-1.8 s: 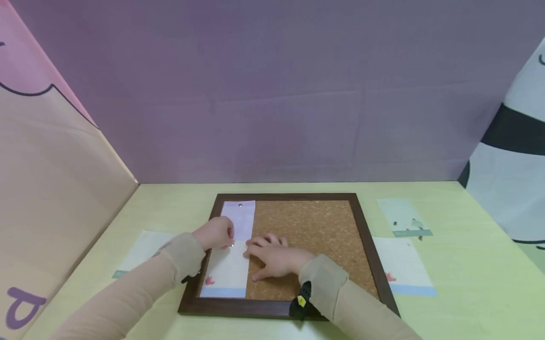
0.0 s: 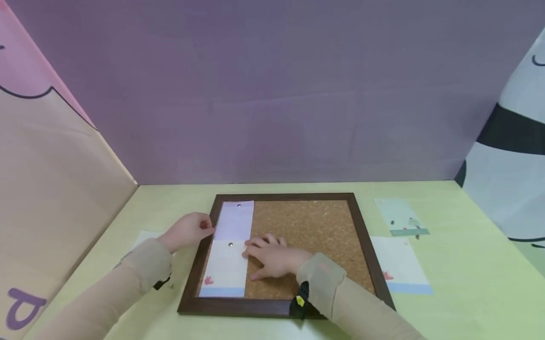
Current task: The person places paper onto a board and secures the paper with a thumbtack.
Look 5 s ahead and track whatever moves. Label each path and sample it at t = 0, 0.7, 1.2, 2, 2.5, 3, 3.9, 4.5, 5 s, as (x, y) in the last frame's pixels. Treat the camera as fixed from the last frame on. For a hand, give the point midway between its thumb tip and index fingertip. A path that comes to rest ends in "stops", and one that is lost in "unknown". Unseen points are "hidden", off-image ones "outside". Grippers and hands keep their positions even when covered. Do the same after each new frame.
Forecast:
pale green bird notepaper: (144, 237) (144, 237) (144, 237) (140, 258) (138, 260) (140, 259) stops
left hand: (213, 232) (185, 242) (153, 244) (138, 253) (137, 249) unknown

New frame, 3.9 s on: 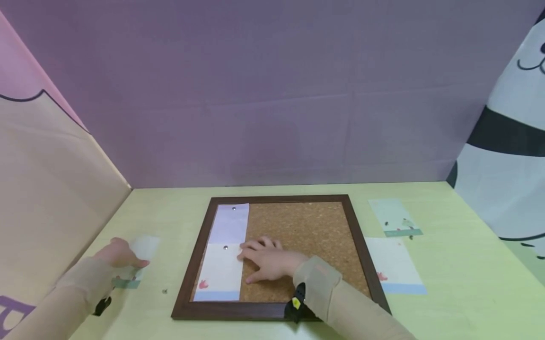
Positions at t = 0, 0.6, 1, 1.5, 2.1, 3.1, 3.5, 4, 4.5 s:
pale green bird notepaper: (135, 262) (135, 262) (135, 261) (133, 255) (132, 249) (190, 228) (203, 232) (233, 229) (261, 222)

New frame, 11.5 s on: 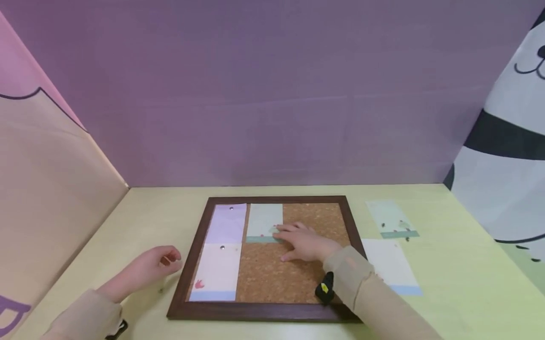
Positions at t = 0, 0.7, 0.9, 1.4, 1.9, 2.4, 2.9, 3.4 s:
silver thumbtack: (160, 290) (160, 290) (160, 290) (160, 290) (161, 286) (164, 282) (171, 269) (178, 264)
left hand: (183, 266) (175, 281) (173, 282) (166, 291) (162, 288) (167, 280) (172, 269) (182, 265)

